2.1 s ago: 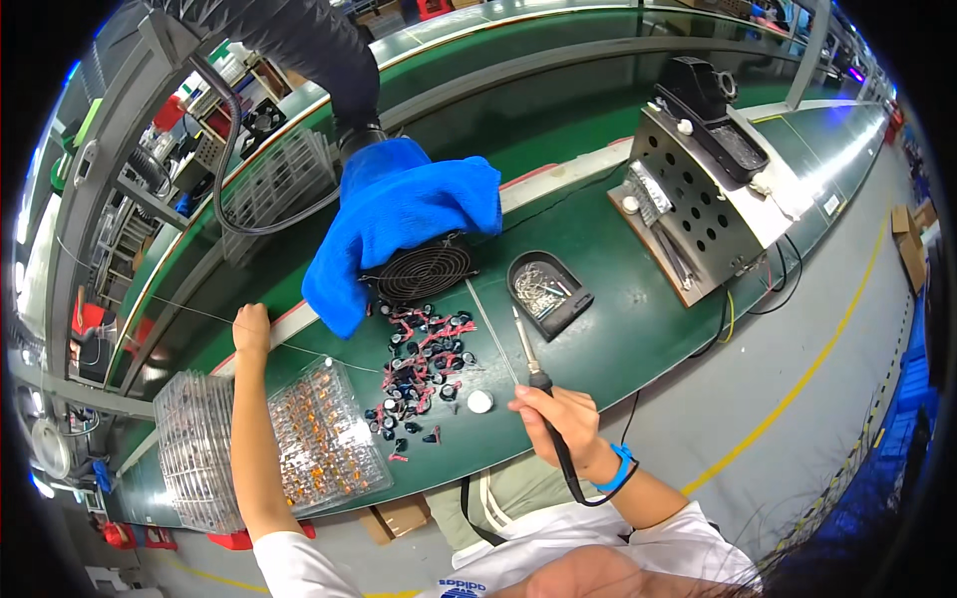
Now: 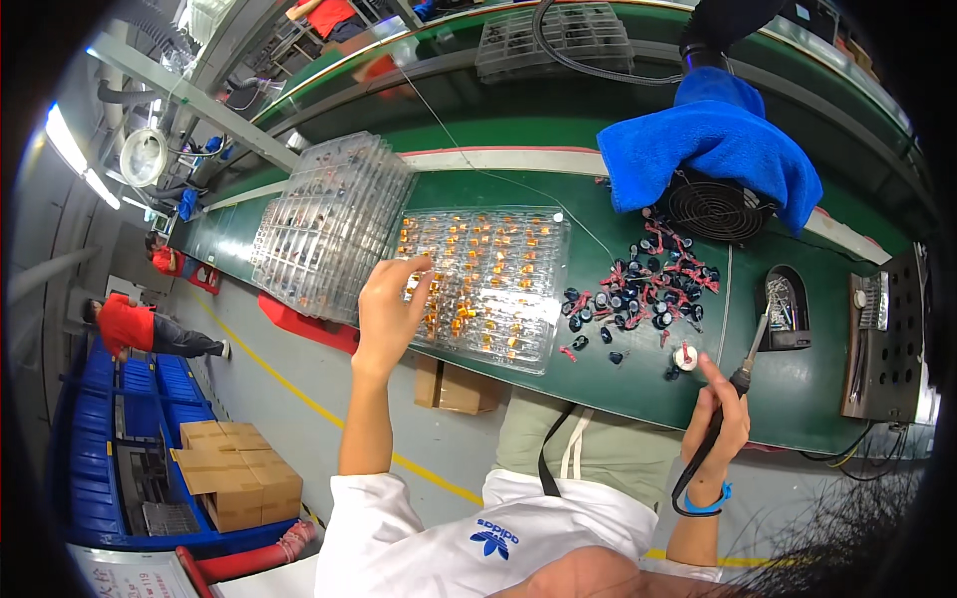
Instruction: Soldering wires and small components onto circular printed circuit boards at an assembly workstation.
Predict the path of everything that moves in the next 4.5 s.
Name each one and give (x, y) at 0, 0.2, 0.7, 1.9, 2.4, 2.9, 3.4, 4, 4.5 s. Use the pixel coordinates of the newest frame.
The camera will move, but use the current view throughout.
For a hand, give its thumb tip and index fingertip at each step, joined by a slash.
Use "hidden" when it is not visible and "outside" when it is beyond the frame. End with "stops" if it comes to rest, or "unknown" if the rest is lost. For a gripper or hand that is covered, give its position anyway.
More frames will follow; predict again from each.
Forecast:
soldering iron with black handle: (740, 381) (739, 386) (750, 409) (689, 438) (700, 441) (693, 437) (689, 438) (737, 435) (758, 371)
left hand: (426, 275)/(426, 262) (435, 275)/(433, 263) (627, 334)/(643, 327) (675, 350)/(686, 342) (674, 355)/(684, 343) (672, 357)/(685, 345) (671, 359)/(682, 347) (678, 370)/(688, 358) (363, 196)/(359, 182)
right hand: (709, 388)/(720, 372) (707, 390)/(713, 371) (709, 426)/(734, 400) (676, 452)/(701, 427) (688, 455)/(711, 433) (681, 454)/(704, 430) (678, 454)/(702, 429) (722, 455)/(748, 420) (742, 383)/(765, 349)

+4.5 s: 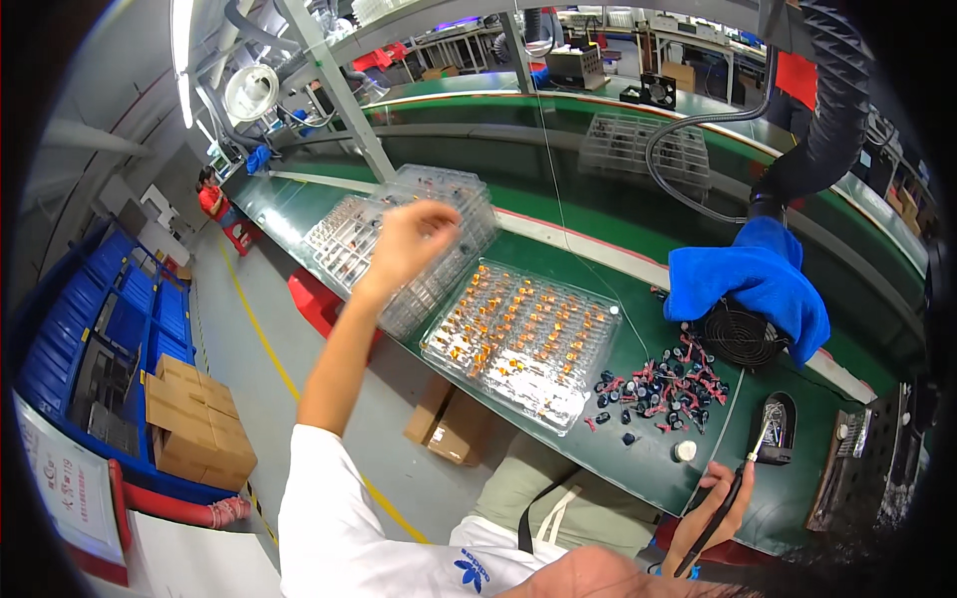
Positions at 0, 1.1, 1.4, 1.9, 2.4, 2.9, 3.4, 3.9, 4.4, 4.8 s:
soldering iron with black handle: (740, 475) (730, 470) (728, 472) (720, 482) (704, 477) (720, 479) (720, 485) (696, 518) (670, 522) (670, 518)
small round black component with red wires: hidden (627, 413) (636, 404) (677, 439) (687, 447) stops
left hand: (455, 231)/(456, 218) (611, 409)/(628, 398) (623, 406)/(641, 397) (661, 442)/(668, 433) (645, 474)/(664, 464) (495, 359)/(505, 349) (529, 358)/(541, 342) (661, 437)/(678, 436) (670, 447)/(680, 444) (672, 448)/(683, 444)
right hand: (725, 483)/(750, 459) (698, 480)/(725, 462) (696, 482)/(726, 463) (691, 480)/(701, 479) (682, 479)/(686, 473) (691, 480)/(702, 473) (692, 484)/(705, 476) (663, 540)/(707, 513) (657, 531)/(683, 518) (659, 527)/(680, 518)

